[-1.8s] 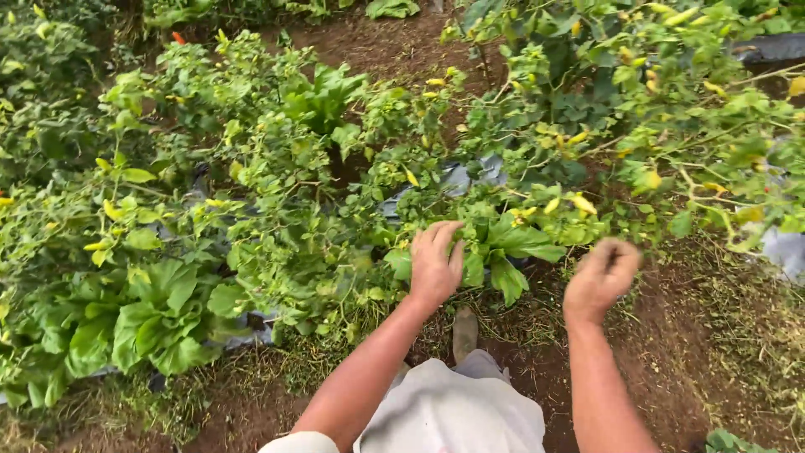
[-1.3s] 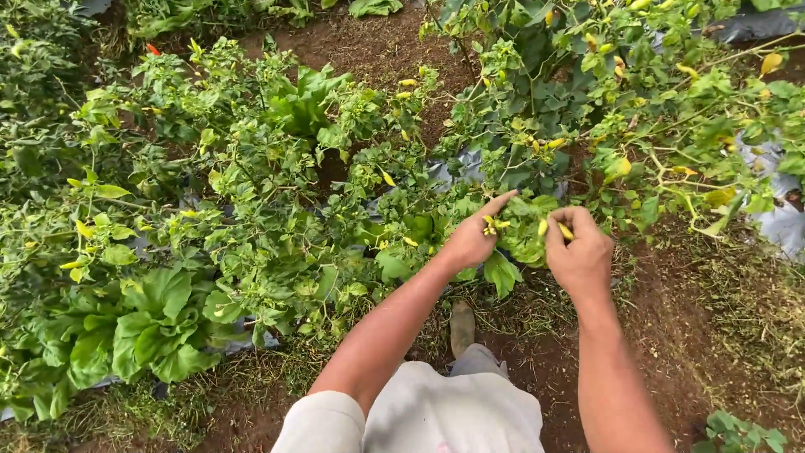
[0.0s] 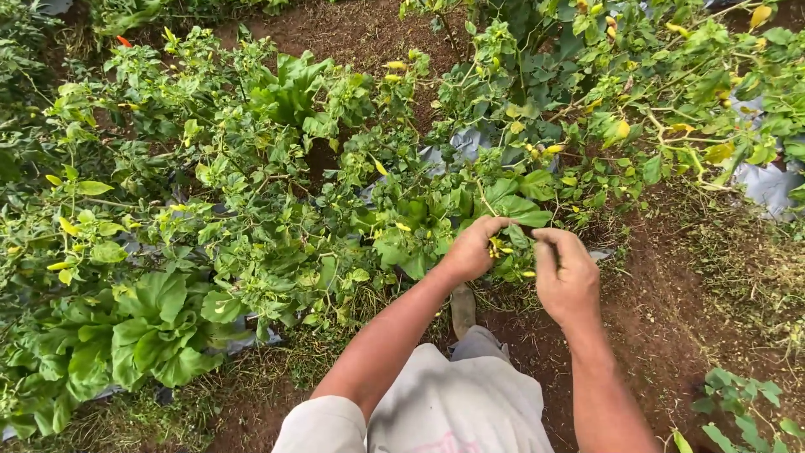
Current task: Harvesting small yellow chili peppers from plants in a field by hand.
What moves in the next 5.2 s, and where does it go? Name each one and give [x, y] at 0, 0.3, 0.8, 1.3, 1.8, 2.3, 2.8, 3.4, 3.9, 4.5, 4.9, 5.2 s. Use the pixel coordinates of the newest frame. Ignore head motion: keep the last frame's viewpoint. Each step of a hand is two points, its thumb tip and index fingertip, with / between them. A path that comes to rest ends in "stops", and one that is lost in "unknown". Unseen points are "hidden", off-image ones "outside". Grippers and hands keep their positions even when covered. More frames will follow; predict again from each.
handful of small yellow chili peppers: hidden hidden hidden hidden hidden [509, 239] [510, 259] [516, 291] [516, 271] [473, 191] [424, 147] [393, 118]
thin leafy chili branch: [501, 239] [497, 236] [496, 234] [467, 247] [460, 264] [465, 257] [483, 264] [474, 251] [462, 256] [444, 267] [437, 272] [431, 268]
left hand: [492, 254]/[515, 223] [488, 255]/[510, 225] [487, 260]/[505, 235] [456, 271]/[479, 250] [448, 289]/[470, 276] [462, 292]/[472, 267] [490, 239]/[506, 213] [468, 234]/[476, 240] [458, 239]/[468, 240] [452, 286]/[465, 288] [464, 299]/[468, 302] [449, 305]/[464, 308]
right hand: [546, 250]/[533, 237] [503, 254]/[503, 245] [496, 259]/[499, 263] [505, 239]/[514, 235] [505, 214]/[515, 205] [511, 240]/[503, 225] [498, 252]/[498, 250] [497, 277]/[493, 276] [492, 262]/[495, 257] [455, 187]/[454, 181] [390, 137]/[384, 111] [390, 125]/[400, 130]

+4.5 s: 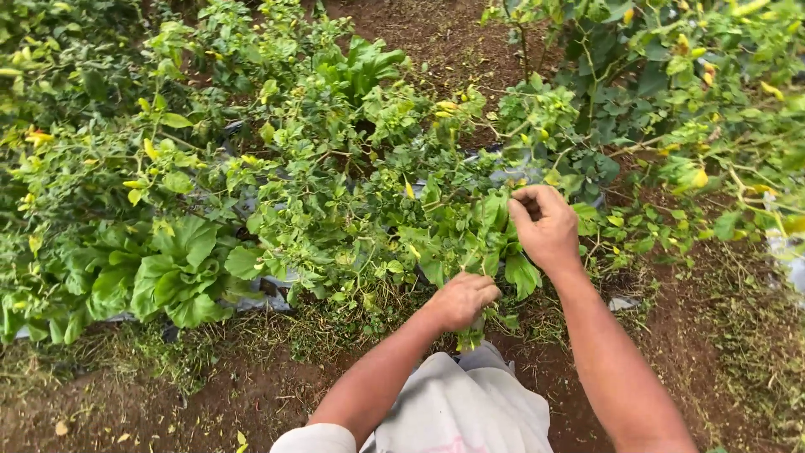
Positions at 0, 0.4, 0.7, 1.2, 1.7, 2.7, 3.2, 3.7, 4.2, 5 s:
handful of small yellow chili peppers: [532, 209] [491, 155] [465, 120] [559, 181] [662, 248] hidden hidden [660, 277] [698, 280] [691, 338]
thin leafy chili branch: [481, 277] [472, 280] [467, 276] [461, 271] [478, 250] [520, 259] [497, 286] [503, 278] [537, 284] [537, 284]
long chili branch with yellowing leaves: [748, 191] [748, 191] [748, 191] [748, 191] [748, 191] [632, 252] [610, 284] [616, 267] [660, 265] [675, 263]
left hand: [483, 298]/[495, 302] [492, 313]/[494, 317] [474, 316]/[488, 322] [465, 312]/[489, 308] [476, 288]/[509, 278] [549, 288]/[573, 273] [515, 302]/[506, 297] [527, 299]/[514, 294] [569, 307]/[551, 301] [567, 304]/[551, 297]
right hand: [514, 202]/[516, 196] [460, 139]/[461, 112] [461, 126]/[469, 134] [459, 209]/[463, 213] [644, 238]/[659, 233] [556, 280]/[553, 254] [602, 310]/[631, 286] [644, 282]/[649, 275] [678, 279]/[686, 277] [664, 349]/[665, 341]

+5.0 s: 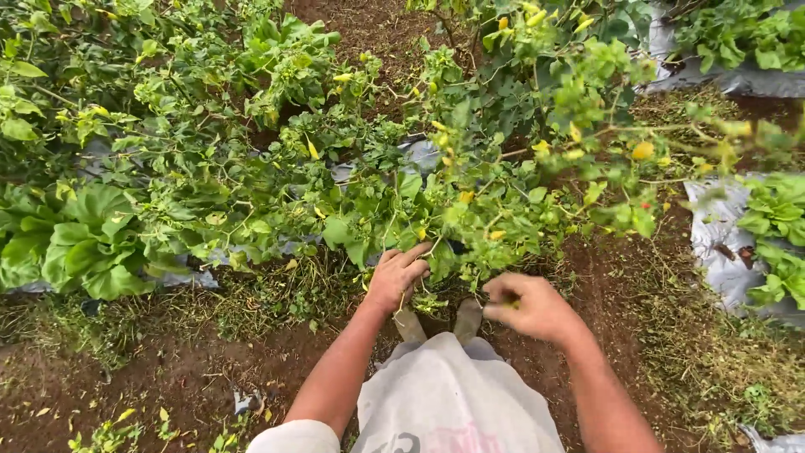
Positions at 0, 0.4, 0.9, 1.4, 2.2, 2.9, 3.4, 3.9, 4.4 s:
handful of small yellow chili peppers: [513, 302] [500, 270] [483, 231] [467, 193] [476, 163] [483, 134] [477, 174] [469, 202] hidden
long chili branch with yellowing leaves: [496, 226] [496, 226] [487, 234] [488, 236] [485, 228] [484, 223] [483, 227] [493, 246] [495, 244]
left hand: [431, 275]/[423, 269] [439, 287]/[431, 282] [437, 283]/[430, 279] [439, 287]/[433, 282] [440, 285]/[432, 281] [441, 282]/[434, 279] [441, 283]/[434, 280] [444, 287]/[436, 283] [419, 287]/[433, 283]
right hand: [489, 312]/[493, 305] [454, 192]/[463, 168] [462, 193]/[467, 186] [470, 206]/[476, 208] [434, 172]/[438, 160] [475, 150]/[477, 137] [466, 183]/[466, 182] [459, 230]/[470, 213] [491, 211]/[487, 200]

